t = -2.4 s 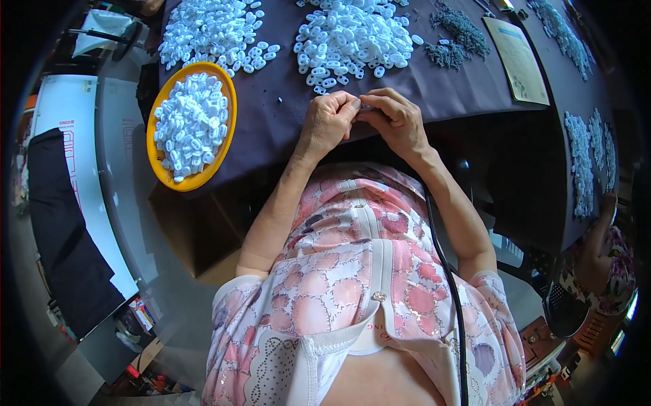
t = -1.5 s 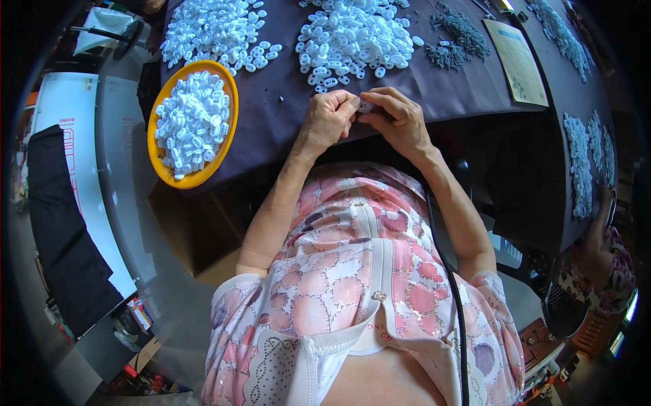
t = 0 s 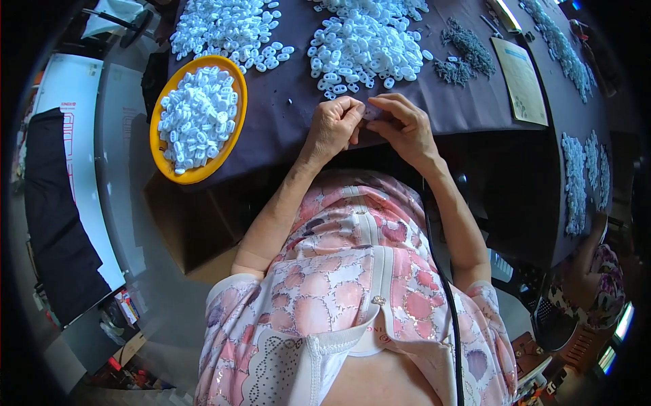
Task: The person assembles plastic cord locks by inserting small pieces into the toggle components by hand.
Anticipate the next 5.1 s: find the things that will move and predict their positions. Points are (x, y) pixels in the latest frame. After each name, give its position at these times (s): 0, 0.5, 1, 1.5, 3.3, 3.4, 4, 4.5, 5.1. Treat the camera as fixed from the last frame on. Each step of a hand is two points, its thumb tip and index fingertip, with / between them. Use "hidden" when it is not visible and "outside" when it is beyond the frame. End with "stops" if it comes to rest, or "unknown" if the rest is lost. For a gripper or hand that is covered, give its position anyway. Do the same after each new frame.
right hand: (375, 123)/(372, 101) (399, 65)/(388, 60) (373, 125)/(374, 96) (371, 117)/(371, 102) (374, 104)/(367, 95) (375, 104)/(368, 95) (362, 118)/(364, 98) (367, 120)/(366, 108) (370, 115)/(369, 103)

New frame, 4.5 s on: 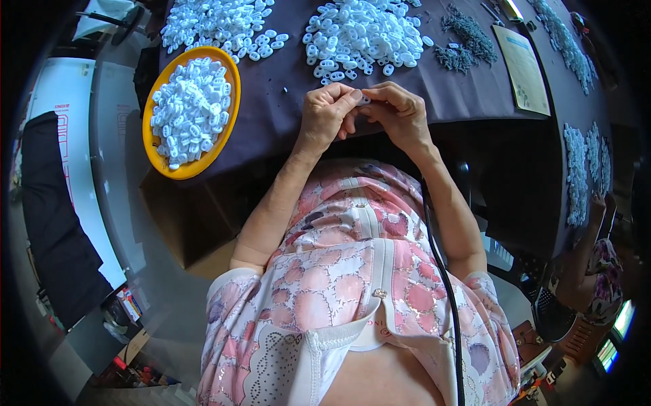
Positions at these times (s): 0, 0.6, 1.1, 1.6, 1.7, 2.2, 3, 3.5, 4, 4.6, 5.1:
white plastic cord lock: (363, 99) (366, 93) (358, 94) (383, 93) (380, 95) (375, 105) (373, 99) (348, 86) (352, 96) (348, 98) (348, 100)
left hand: (358, 90)/(360, 101) (363, 88)/(365, 96) (354, 88)/(356, 93) (380, 92)/(377, 95) (378, 96)/(376, 98) (373, 107)/(371, 105) (371, 100)/(371, 100) (338, 83)/(344, 85) (340, 93)/(349, 94) (333, 92)/(350, 86) (334, 95)/(349, 90)
right hand: (365, 106)/(364, 94) (369, 101)/(367, 89) (364, 102)/(363, 87) (482, 44)/(478, 37) (508, 41)/(504, 36) (533, 28)/(536, 34) (533, 17)/(532, 19) (366, 84)/(358, 77) (362, 101)/(359, 93) (370, 104)/(364, 96) (366, 104)/(365, 99)

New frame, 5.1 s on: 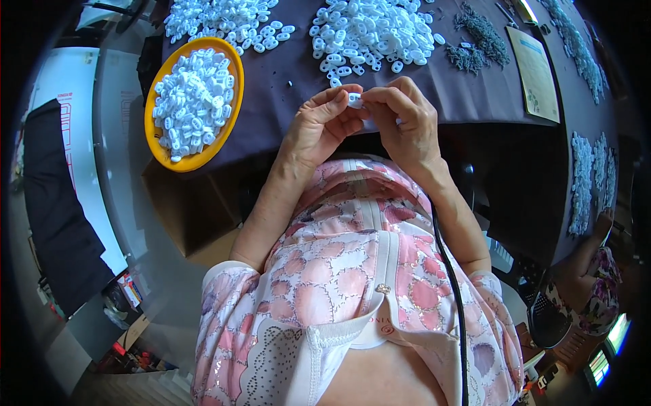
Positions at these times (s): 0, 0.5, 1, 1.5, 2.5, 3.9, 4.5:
right hand: (373, 104)/(372, 99) (373, 107)/(370, 98) (370, 103)/(367, 97) (363, 95)/(362, 91) (368, 99)/(367, 96) (368, 105)/(365, 97) (371, 104)/(368, 95)

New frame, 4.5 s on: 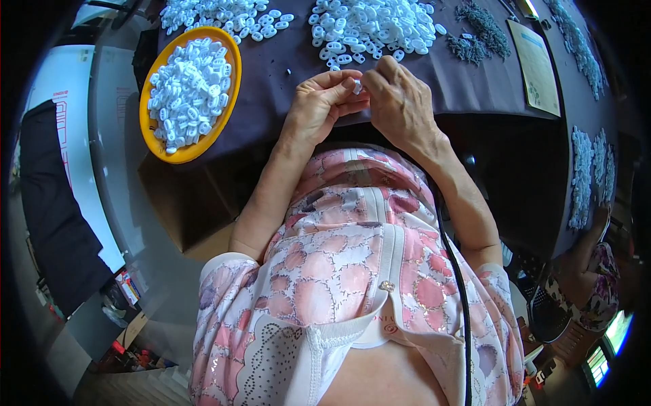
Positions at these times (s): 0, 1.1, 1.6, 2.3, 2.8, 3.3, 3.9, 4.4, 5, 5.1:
left hand: (348, 81)/(359, 75) (349, 81)/(356, 75) (340, 75)/(352, 70) (344, 80)/(354, 72) (346, 81)/(354, 72) (338, 75)/(349, 68) (335, 75)/(347, 69) (339, 76)/(348, 69) (346, 79)/(351, 69) (346, 79)/(351, 69)
right hand: (372, 92)/(369, 83) (368, 86)/(368, 89) (368, 85)/(370, 88) (365, 87)/(367, 86) (364, 82)/(364, 84) (361, 89)/(361, 85) (363, 85)/(360, 80) (364, 83)/(361, 79) stops

